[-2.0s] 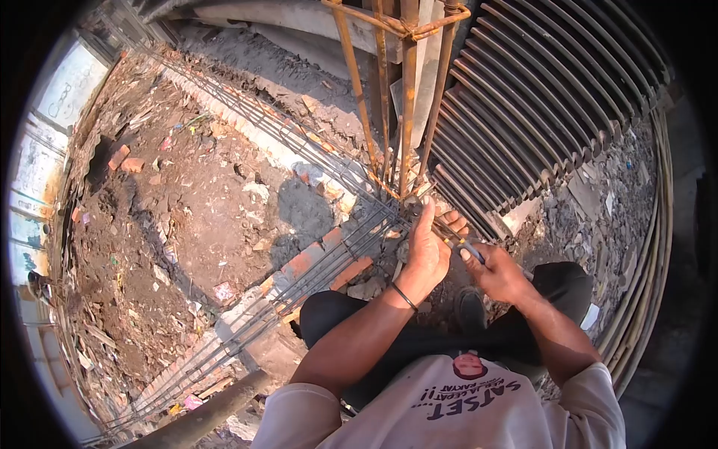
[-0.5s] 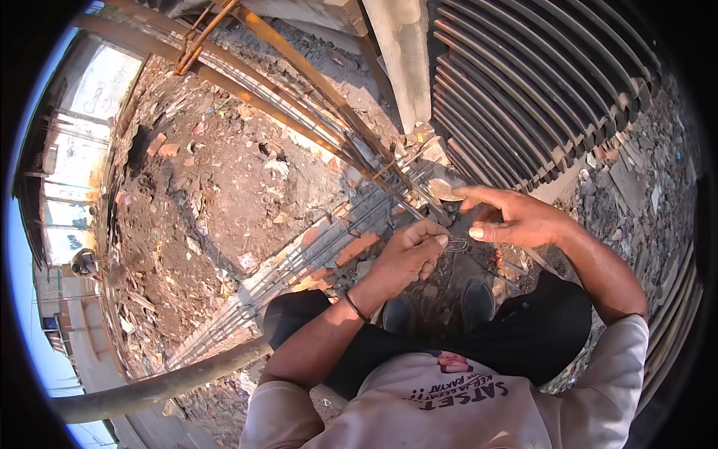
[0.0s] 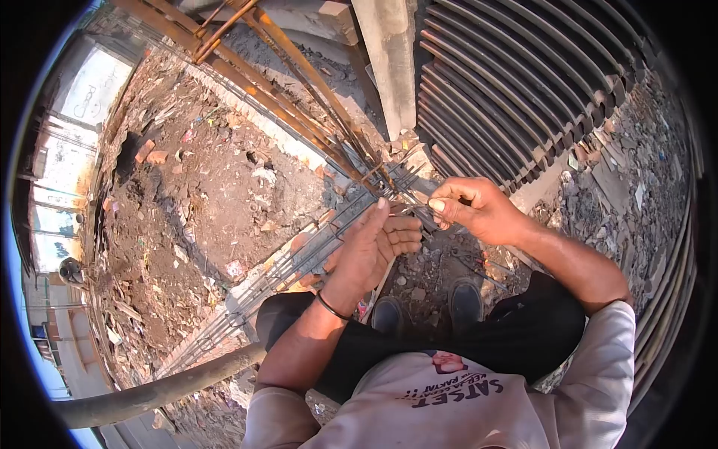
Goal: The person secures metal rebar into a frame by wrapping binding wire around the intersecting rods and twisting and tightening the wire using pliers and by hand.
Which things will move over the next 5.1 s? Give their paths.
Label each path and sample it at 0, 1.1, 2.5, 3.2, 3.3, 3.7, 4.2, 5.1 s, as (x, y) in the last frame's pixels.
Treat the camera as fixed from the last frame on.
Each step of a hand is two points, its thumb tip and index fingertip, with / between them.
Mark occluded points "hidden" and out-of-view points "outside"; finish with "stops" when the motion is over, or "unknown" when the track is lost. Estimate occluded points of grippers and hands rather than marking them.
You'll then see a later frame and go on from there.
left hand: (382, 201)/(404, 207) (396, 201)/(397, 205) (396, 201)/(400, 205) (427, 218)/(425, 214) (428, 215)/(427, 211) (404, 206)/(415, 208) (405, 210)/(408, 219) (387, 198)/(392, 199)
right hand: (438, 206)/(432, 212) (430, 190)/(432, 201) (428, 210)/(412, 198) (423, 192)/(424, 198) (421, 190)/(420, 198) (417, 196)/(417, 205) (418, 202)/(420, 197) (424, 193)/(414, 201)

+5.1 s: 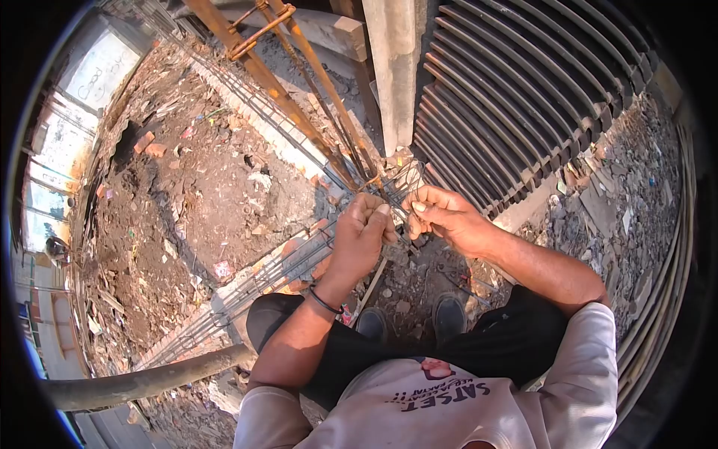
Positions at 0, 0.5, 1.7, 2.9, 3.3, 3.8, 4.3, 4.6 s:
thin binding wire: (399, 211) (408, 212) (394, 214) (398, 198) (408, 162) (450, 183) (457, 252) (446, 260)
left hand: (383, 207)/(387, 208) (397, 216)/(400, 221) (368, 190)/(400, 225) (381, 189)/(397, 229) (386, 177)/(394, 196) (450, 178)/(454, 185) (450, 253)/(448, 256) (441, 259)/(436, 263)
right hand: (417, 204)/(408, 211) (427, 189)/(413, 209) (407, 214)/(417, 223) (420, 190)/(426, 197) (432, 149)/(434, 154) (464, 204)/(458, 185) (466, 258)/(465, 256) (454, 259)/(456, 260)

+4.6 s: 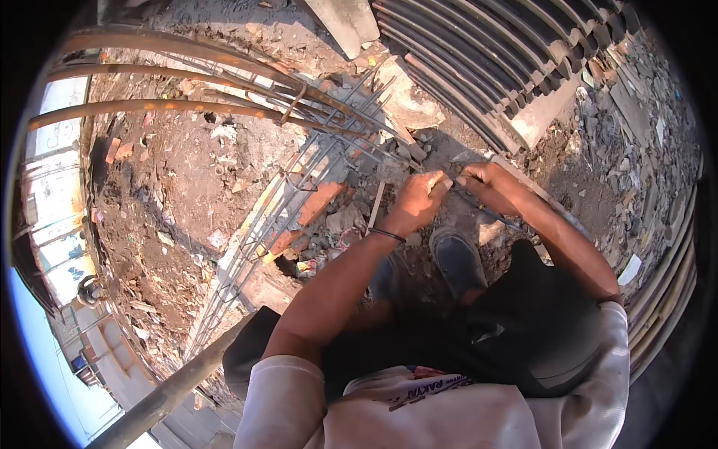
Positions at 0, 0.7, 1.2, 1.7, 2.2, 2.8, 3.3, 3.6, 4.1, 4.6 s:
thin binding wire: (454, 183) (406, 129) (377, 119) (374, 118) (371, 123) (371, 123) (367, 124) (368, 125) (380, 127) (381, 134)
left hand: (447, 184)/(440, 189) (404, 153)/(371, 139) (387, 131)/(371, 125) (378, 133)/(371, 133) (379, 133)/(370, 134) (380, 131)/(381, 132) (374, 133)/(377, 133) (373, 132)/(376, 133) (368, 137)/(378, 134) (366, 130)/(376, 130)
right hand: (465, 182)/(468, 182) (424, 114)/(418, 107) (393, 111)/(386, 104) (394, 107)/(383, 99) (382, 113)/(376, 109) (385, 120)/(373, 116) (383, 121)/(376, 117) (389, 131)/(378, 125) (392, 118)/(378, 114) (397, 137)/(378, 124)

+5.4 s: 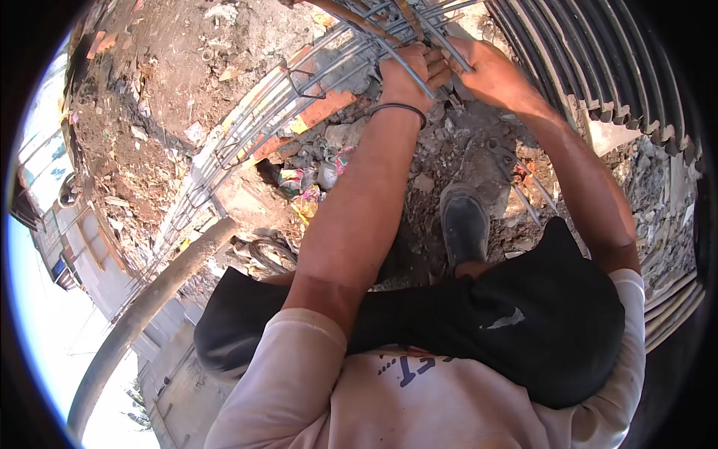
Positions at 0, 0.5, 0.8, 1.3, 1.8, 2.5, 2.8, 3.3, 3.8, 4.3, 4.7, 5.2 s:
thin binding wire: (438, 52) (436, 54) (442, 39) (436, 53) (428, 55) (426, 55) (427, 57) (424, 57) (429, 55) (429, 57) (428, 55) (421, 49)
left hand: (416, 42)/(428, 47) (415, 42)/(425, 44) (403, 49)/(423, 46) (417, 44)/(427, 49) (422, 49)/(427, 43) (418, 46)/(424, 46) (419, 46)/(425, 47) (419, 50)/(425, 47) (412, 40)/(422, 44) (420, 48)/(425, 47) (427, 53)/(426, 47) (427, 57)/(427, 47)
right hand: (456, 59)/(441, 42) (452, 63)/(448, 52) (454, 47)/(441, 33) (468, 73)/(463, 64) (458, 86)/(438, 59) (446, 86)/(437, 62) (451, 93)/(442, 70) (437, 87)/(433, 78) (452, 82)/(450, 72) (464, 94)/(455, 81) (455, 108)/(446, 74) (540, 204)/(559, 189)

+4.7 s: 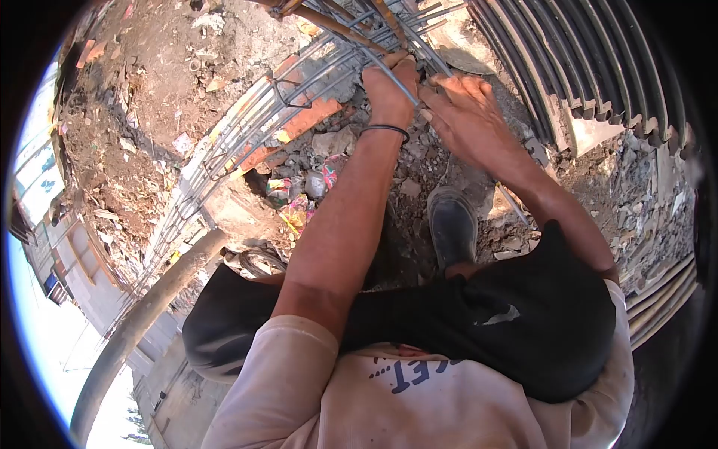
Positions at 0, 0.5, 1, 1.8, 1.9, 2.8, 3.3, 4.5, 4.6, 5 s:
metal pliers with blue-grey handles: (506, 198) (506, 198) (507, 176) (443, 109) (442, 109) (427, 118) (422, 119) (438, 132) (439, 134) (449, 134)
left hand: (410, 60)/(410, 54) (411, 64)/(411, 54) (389, 54)/(395, 54) (383, 52)/(388, 60) (385, 52)/(388, 60) (385, 55)/(391, 53) (383, 51)/(387, 60) (446, 82)/(452, 107) (443, 85)/(444, 115) (422, 83)/(464, 114)
right hand: (439, 113)/(430, 80) (526, 203)/(544, 187) (515, 214)/(519, 200) (457, 142)/(467, 140) (454, 140)/(464, 137) (438, 145)/(449, 144) (434, 145)/(447, 145) (469, 125)/(453, 137) (471, 124)/(455, 137) (477, 122)/(458, 139)

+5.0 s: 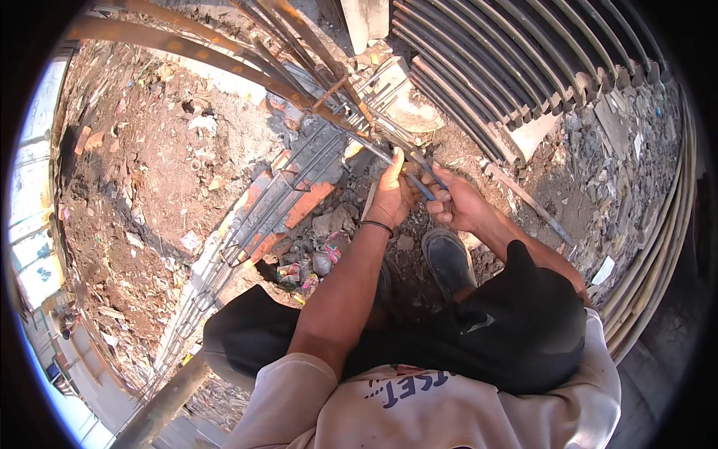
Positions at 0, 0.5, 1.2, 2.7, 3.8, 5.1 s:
metal pliers with blue-grey handles: (420, 174) (417, 175) (424, 187) (427, 167) (438, 172) (432, 172)
left hand: (392, 148)/(428, 163) (392, 159)/(421, 166) (416, 152)/(422, 169) (395, 140)/(428, 148) (412, 141)/(423, 151) (415, 139)/(429, 151)
right hand: (438, 164)/(429, 182) (436, 170)/(430, 186) (429, 194)/(427, 184) (443, 175)/(443, 170) (440, 203)/(449, 174) (448, 192)/(443, 183)

